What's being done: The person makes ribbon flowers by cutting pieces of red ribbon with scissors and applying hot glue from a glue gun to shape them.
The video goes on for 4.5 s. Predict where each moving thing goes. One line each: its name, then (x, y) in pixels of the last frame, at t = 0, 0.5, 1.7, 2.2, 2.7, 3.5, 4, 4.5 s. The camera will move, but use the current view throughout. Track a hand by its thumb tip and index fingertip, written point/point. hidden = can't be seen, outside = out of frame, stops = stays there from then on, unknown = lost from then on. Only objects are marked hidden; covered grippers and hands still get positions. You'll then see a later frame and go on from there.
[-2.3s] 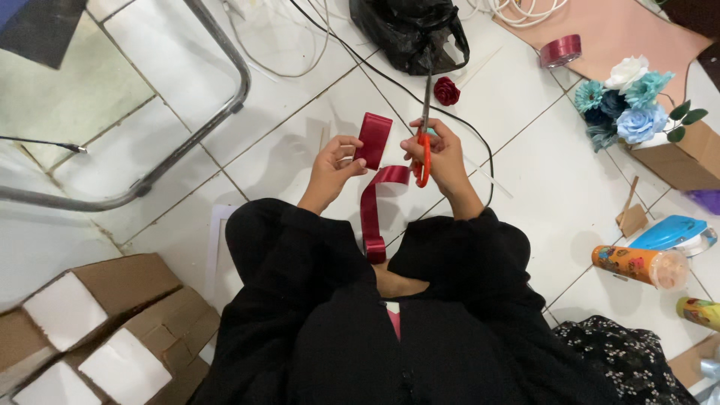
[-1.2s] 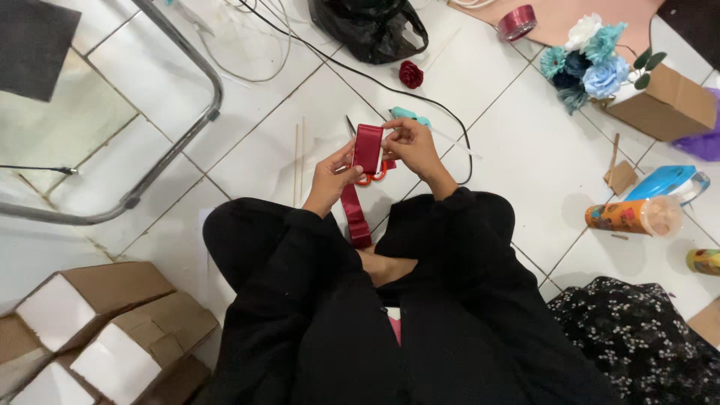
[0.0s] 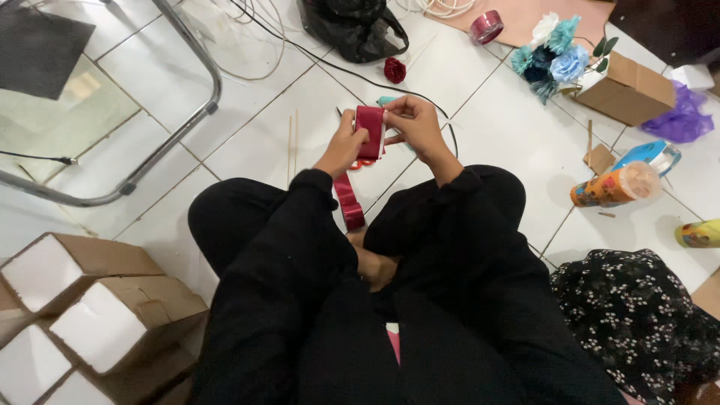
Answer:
folded red ribbon bundle: (369, 132) (371, 106) (357, 110) (355, 106) (356, 101) (364, 111) (362, 108) (355, 107)
small white card: (380, 135) (384, 109) (369, 113) (367, 108) (369, 103) (377, 113) (376, 110) (367, 112)
left hand: (371, 140)/(369, 124) (375, 113)/(379, 95) (375, 111)/(373, 111) (373, 112)/(370, 109) (374, 113)/(371, 109) (380, 122)/(377, 117) (380, 121)/(377, 116) (372, 119)/(367, 115)
right hand: (381, 116)/(384, 108) (381, 83)/(387, 75) (373, 109)/(375, 109) (372, 116)/(373, 117) (373, 110)/(374, 111) (378, 104)/(379, 91) (379, 103)/(381, 86) (371, 122)/(372, 119)

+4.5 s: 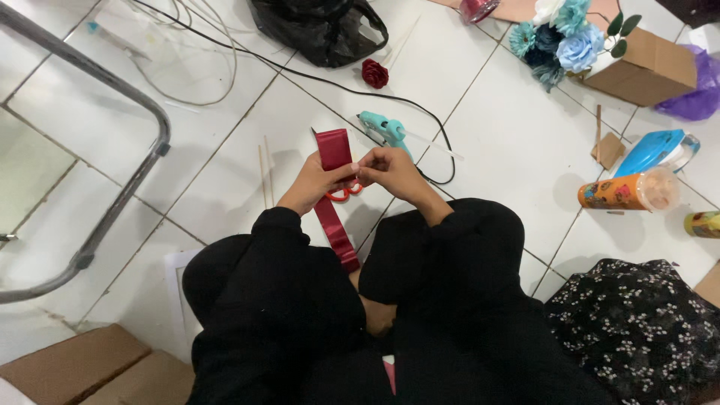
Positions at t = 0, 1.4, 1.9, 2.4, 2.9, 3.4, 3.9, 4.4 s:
folded red ribbon bundle: (335, 154) (348, 163) (347, 163) (335, 154) (334, 150) (334, 152) (348, 166) (349, 166)
small white card: (351, 159) (365, 164) (366, 165) (354, 150) (355, 146) (355, 150) (366, 169) (365, 169)
left hand: (358, 168)/(351, 160) (363, 184)/(362, 173) (362, 184)/(363, 170) (359, 175)/(353, 162) (354, 174)/(350, 160) (353, 179)/(350, 162) (355, 155)/(363, 169) (346, 145)/(351, 145)
right hand: (356, 172)/(357, 166) (364, 155)/(365, 139) (366, 154)/(361, 136) (362, 167)/(360, 162) (360, 168)/(363, 160) (360, 170)/(364, 147) (368, 156)/(367, 140) (366, 155)/(365, 140)

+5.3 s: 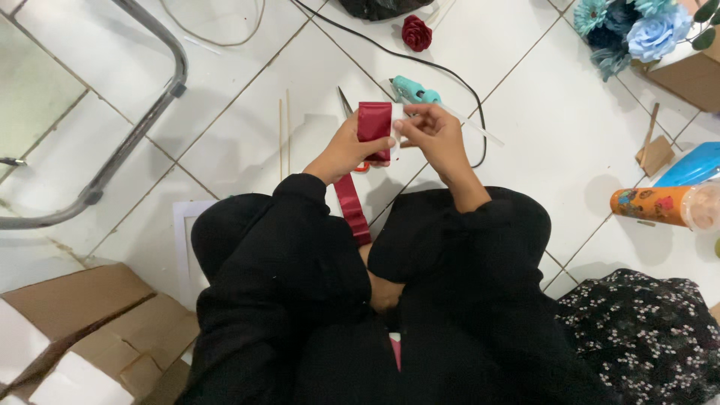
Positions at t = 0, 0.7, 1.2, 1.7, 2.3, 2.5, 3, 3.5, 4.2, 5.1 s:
folded red ribbon bundle: (375, 130) (368, 115) (365, 116) (370, 116) (378, 141) (375, 141) (371, 146) (370, 141) (365, 123) (381, 138)
small white card: (395, 129) (389, 112) (386, 112) (393, 112) (398, 145) (395, 144) (392, 147) (393, 144) (386, 114) (407, 139)
left hand: (395, 144)/(385, 121) (389, 142)/(376, 108) (386, 148)/(377, 115) (386, 153)/(379, 110) (387, 118)/(392, 117) (386, 116)/(383, 125) (395, 126)/(391, 126) (391, 118)/(385, 122) (392, 134)/(374, 117) (394, 166)/(390, 133)
right hand: (395, 124)/(403, 111) (395, 136)/(396, 134) (390, 140)/(393, 130) (397, 142)/(400, 134) (400, 131)/(401, 114) (395, 130)/(397, 112) (396, 122)/(396, 118) (403, 118)/(403, 119) (398, 130)/(400, 120) (405, 124)/(407, 99)

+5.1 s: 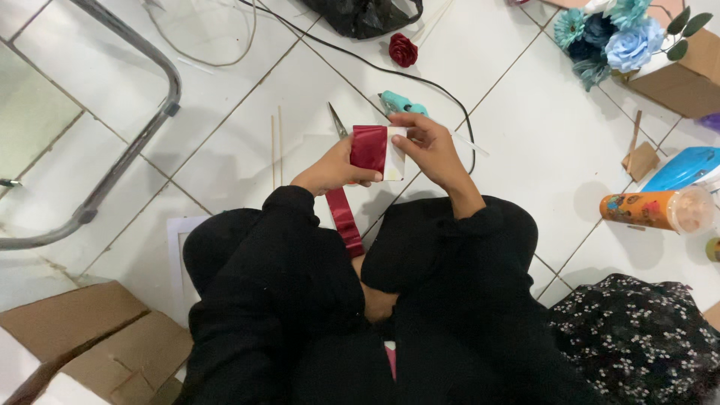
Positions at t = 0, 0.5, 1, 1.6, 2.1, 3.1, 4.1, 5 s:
folded red ribbon bundle: (369, 152) (368, 159) (365, 159) (355, 148) (359, 154) (364, 149) (355, 139) (370, 161)
small white card: (394, 153) (392, 162) (393, 165) (344, 76) stops
left hand: (383, 179)/(378, 147) (390, 168)/(388, 155) (385, 169)/(383, 158) (368, 155)/(375, 146) (369, 159)/(379, 142) (382, 147)/(385, 136) (365, 125)/(373, 131) (384, 151)/(387, 154)
right hand: (391, 138)/(393, 114) (383, 142)/(385, 128) (394, 146)/(385, 131) (384, 134)/(384, 100) (376, 160)/(373, 118) (383, 122)/(391, 127) (365, 154)/(367, 134) (382, 147)/(380, 132)

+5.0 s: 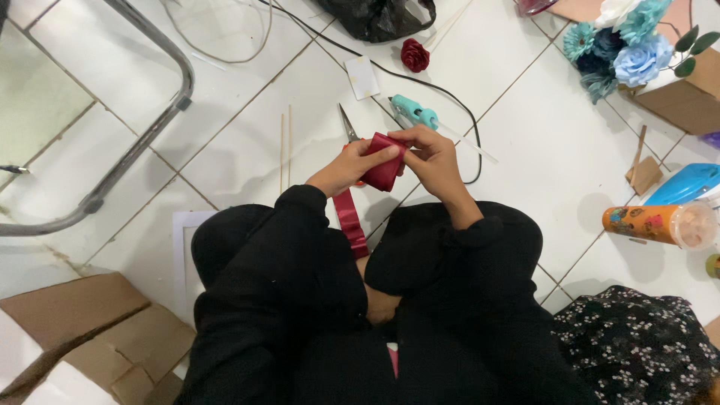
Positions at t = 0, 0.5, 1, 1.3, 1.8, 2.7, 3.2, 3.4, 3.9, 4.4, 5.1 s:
folded red ribbon bundle: (382, 161) (382, 155) (384, 154) (385, 158) (389, 170) (398, 152) (394, 143) (393, 144) stops
left hand: (398, 151)/(399, 155) (395, 141)/(401, 154) (398, 160)/(403, 150) (401, 167)/(404, 162) (401, 170)/(406, 169) (395, 160)/(398, 152) (388, 148)/(388, 141) (388, 150)/(387, 140) (387, 146)/(386, 127) (388, 149)/(386, 132) (384, 147)/(382, 132)
right hand: (394, 147)/(393, 133) (399, 141)/(397, 128) (401, 138)/(403, 125) (412, 131)/(406, 132) (395, 146)/(396, 153) (407, 125)/(421, 144) (449, 100)/(422, 121) (401, 126)/(406, 124) (403, 169)/(405, 115) (408, 167)/(405, 122) (409, 159)/(406, 119)

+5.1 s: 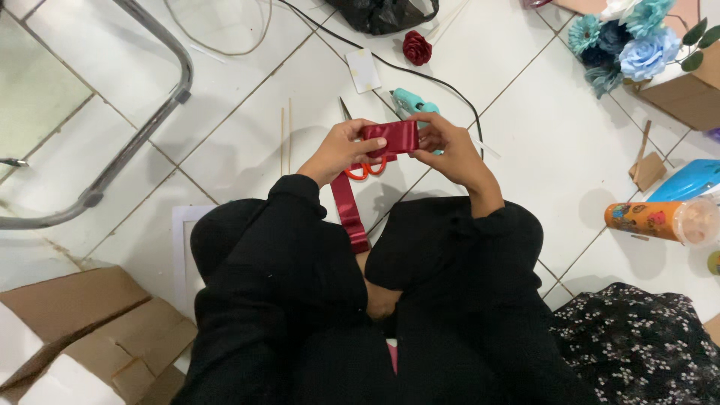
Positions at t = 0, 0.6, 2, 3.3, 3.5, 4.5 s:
orange-handled scissors: (357, 141) (357, 141) (357, 141) (358, 151) (364, 150) (408, 142)
folded red ribbon bundle: (389, 138) (392, 143) (393, 156) (360, 98) (356, 96) (365, 106)
left hand: (385, 143)/(384, 128) (392, 148)/(389, 135) (383, 173)/(393, 123) (348, 118)/(355, 99) (344, 115)/(349, 95) (356, 125)/(361, 105)
right hand: (411, 155)/(407, 114) (414, 108)/(416, 137) (398, 127)/(413, 141) (356, 173)/(366, 148) (359, 172)/(373, 147) (433, 127)/(386, 141)

